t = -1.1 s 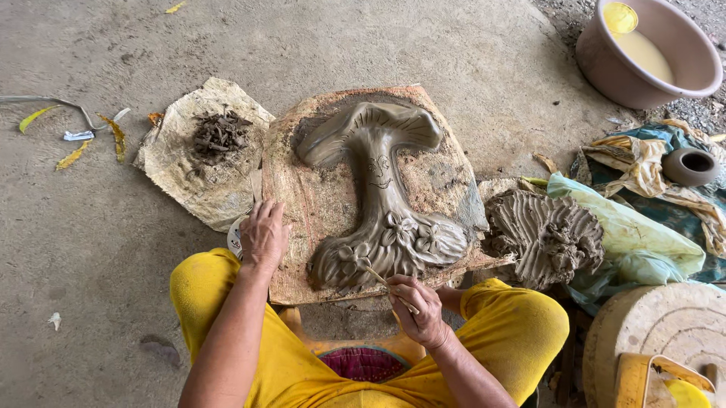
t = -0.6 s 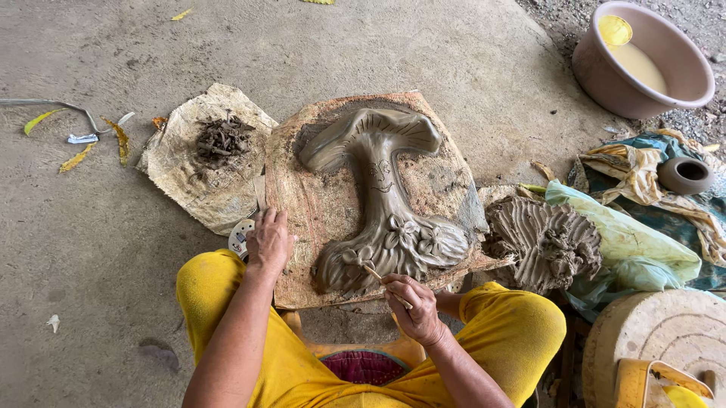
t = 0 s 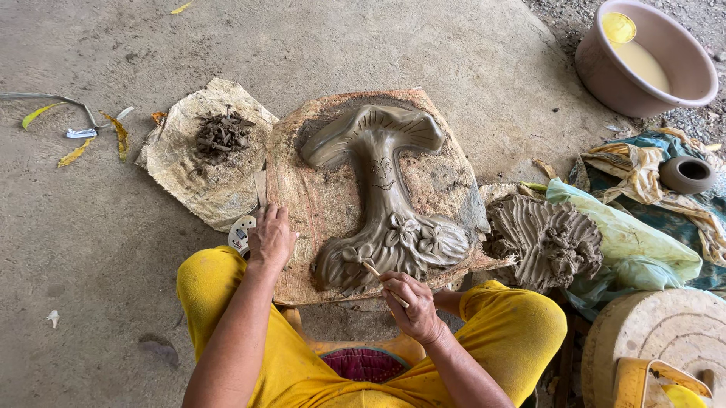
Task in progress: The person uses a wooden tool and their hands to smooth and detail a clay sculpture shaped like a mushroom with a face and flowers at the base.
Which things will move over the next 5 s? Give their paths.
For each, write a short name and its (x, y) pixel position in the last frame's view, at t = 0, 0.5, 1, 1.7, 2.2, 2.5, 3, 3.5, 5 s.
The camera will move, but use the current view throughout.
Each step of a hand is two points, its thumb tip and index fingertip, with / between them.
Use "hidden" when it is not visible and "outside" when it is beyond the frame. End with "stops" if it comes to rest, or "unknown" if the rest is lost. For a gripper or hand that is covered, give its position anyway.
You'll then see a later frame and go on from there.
wooden sculpting tool: (386, 284) (383, 303) (377, 303) (380, 300) (382, 305) (419, 265) (398, 261) (398, 258) (368, 250)
left hand: (293, 237)/(281, 208) (294, 236)/(286, 205) (279, 229)/(282, 204) (280, 238)/(282, 213) (281, 242)/(282, 215) stops
right hand: (386, 289)/(386, 284) (383, 305)/(383, 301) (367, 310)/(373, 302) (369, 305)/(377, 300) (375, 308)/(381, 307) (424, 266)/(424, 261) (394, 260)/(396, 250) (393, 259)/(396, 250) (363, 255)/(362, 242)

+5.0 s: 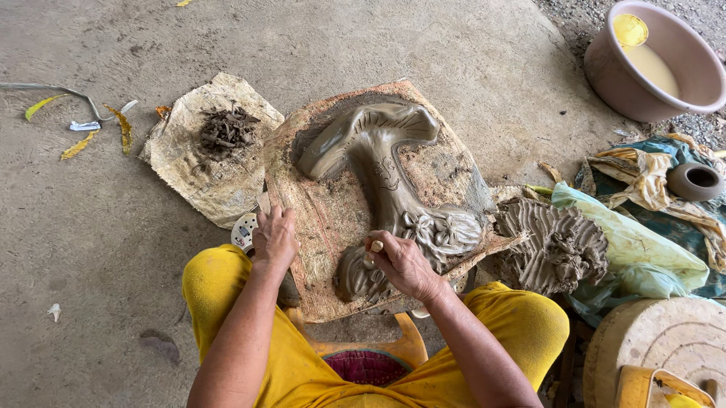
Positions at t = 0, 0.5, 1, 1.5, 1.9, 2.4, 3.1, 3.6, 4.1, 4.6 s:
wooden sculpting tool: (374, 248) (370, 249) (424, 251) (410, 350) (418, 356) (495, 341) (516, 344) (533, 350) (489, 350) (429, 348)
left hand: (283, 242)/(287, 217) (283, 242)/(287, 217) (290, 245)/(286, 217) (370, 338)/(380, 332) (374, 342)/(381, 342) (347, 310)/(343, 309) (352, 300)/(350, 304) (352, 306)/(349, 302) (373, 325)/(376, 337) (386, 328)/(394, 316)
right hand: (370, 253)/(369, 240) (366, 253)/(365, 241) (424, 251)/(426, 244) (414, 356)/(419, 351) (423, 361)/(431, 356) (505, 348)/(515, 345) (527, 350)/(540, 349) (542, 362)/(543, 353) (500, 354)/(496, 344) (439, 348)/(436, 344)

